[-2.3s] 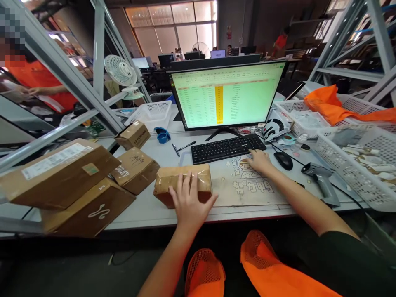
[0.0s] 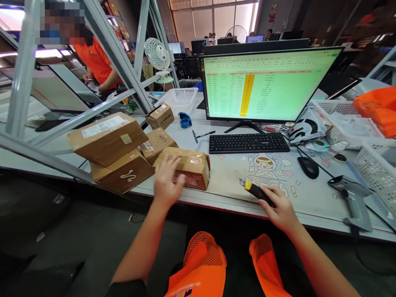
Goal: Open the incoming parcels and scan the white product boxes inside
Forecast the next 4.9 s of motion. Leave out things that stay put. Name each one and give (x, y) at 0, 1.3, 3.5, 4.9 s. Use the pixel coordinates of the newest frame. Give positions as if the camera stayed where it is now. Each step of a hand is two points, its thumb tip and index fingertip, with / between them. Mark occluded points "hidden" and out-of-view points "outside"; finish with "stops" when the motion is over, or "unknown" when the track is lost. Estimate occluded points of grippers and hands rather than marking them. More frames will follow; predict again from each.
taped brown cardboard parcel: (184, 167) (181, 166) (212, 176) (220, 176)
black and yellow utility knife: (257, 192) (257, 159) (282, 165) (294, 186)
left hand: (183, 172)/(180, 158) (183, 185)/(177, 160) (209, 183)/(208, 177) (210, 168)/(221, 150)
right hand: (261, 198)/(258, 185) (258, 163)/(258, 155) (275, 164)/(278, 165) (261, 171)/(260, 163)

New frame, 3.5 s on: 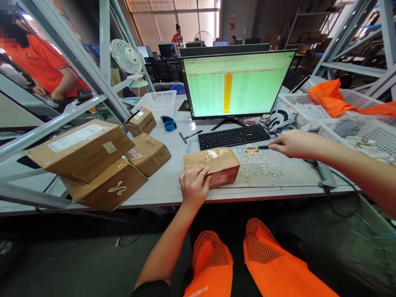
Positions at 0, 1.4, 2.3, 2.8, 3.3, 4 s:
taped brown cardboard parcel: (212, 167) (218, 168) (218, 168) (222, 176) (221, 177) (218, 176)
black and yellow utility knife: (270, 147) (282, 161) stops
left hand: (210, 174)/(209, 169) (207, 161)/(214, 144) (212, 159)/(218, 150) (231, 165)/(226, 146) (228, 143)/(229, 146) (222, 147)/(221, 146)
right hand: (264, 147)/(267, 148) (253, 156)/(250, 150) (233, 158)/(235, 143) (230, 144)/(236, 152) (225, 135)/(233, 147) (232, 140)/(236, 147)

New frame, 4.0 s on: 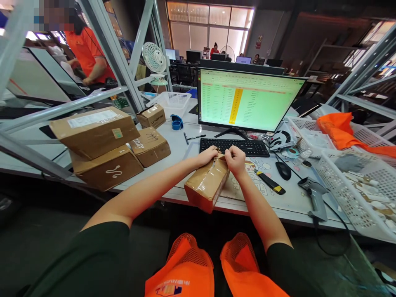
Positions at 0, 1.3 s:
left hand: (218, 155)/(217, 154) (219, 210)/(215, 184)
right hand: (227, 151)/(230, 158) (222, 168)/(227, 161)

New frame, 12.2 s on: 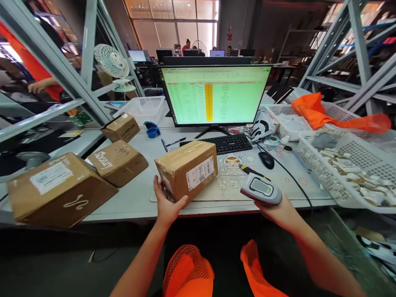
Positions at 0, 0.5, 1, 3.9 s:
cardboard parcel with green sticker: (187, 170) hidden hidden (146, 188)
gray handheld barcode scanner: (262, 191) (298, 178) stops
right hand: (254, 202)/(250, 188) (296, 175)/(300, 180) (227, 144)/(230, 143) (294, 176)/(303, 181)

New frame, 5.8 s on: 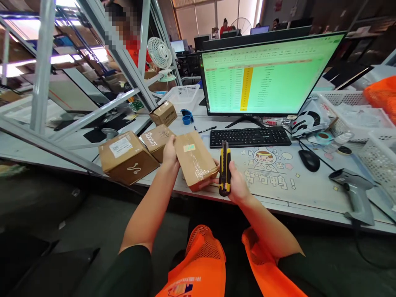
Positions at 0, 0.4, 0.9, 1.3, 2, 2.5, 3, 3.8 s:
cardboard parcel with green sticker: (191, 156) (202, 163) (202, 162) (196, 164) (204, 158) (206, 156) (211, 160) (229, 169)
black and yellow utility knife: (225, 168) (223, 201) (223, 192) (291, 167) (250, 197) (237, 177) (270, 163) (238, 160)
right hand: (229, 159)/(215, 165) (223, 206)/(225, 195) (220, 198)/(225, 193) (280, 174)/(286, 173) (248, 201)/(249, 195) (236, 179)/(240, 173) (269, 168)/(265, 160) (233, 162)/(245, 167)

